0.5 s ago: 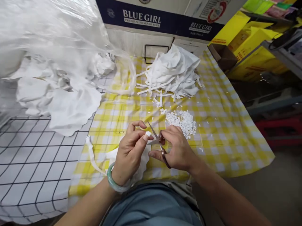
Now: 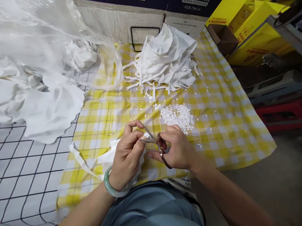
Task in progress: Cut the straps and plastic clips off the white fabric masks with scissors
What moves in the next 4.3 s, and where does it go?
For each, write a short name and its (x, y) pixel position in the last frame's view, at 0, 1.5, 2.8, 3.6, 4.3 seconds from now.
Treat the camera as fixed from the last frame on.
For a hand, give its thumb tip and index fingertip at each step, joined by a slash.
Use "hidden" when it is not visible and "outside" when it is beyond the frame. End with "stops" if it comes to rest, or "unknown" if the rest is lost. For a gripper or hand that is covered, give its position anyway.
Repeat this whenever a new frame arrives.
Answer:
metal scissors: (158, 143) (167, 133) (66, 197) (89, 159) (80, 171)
white fabric mask with straps: (112, 157) (128, 158) (46, 193) (75, 164) (52, 166)
left hand: (144, 136)/(147, 148) (83, 148)/(91, 145) outside outside/(82, 212) (32, 213)/(56, 212)
right hand: (146, 155)/(164, 150) (152, 144)/(159, 133) (81, 191)/(73, 186) (83, 172)/(81, 167) (41, 206)/(81, 177)

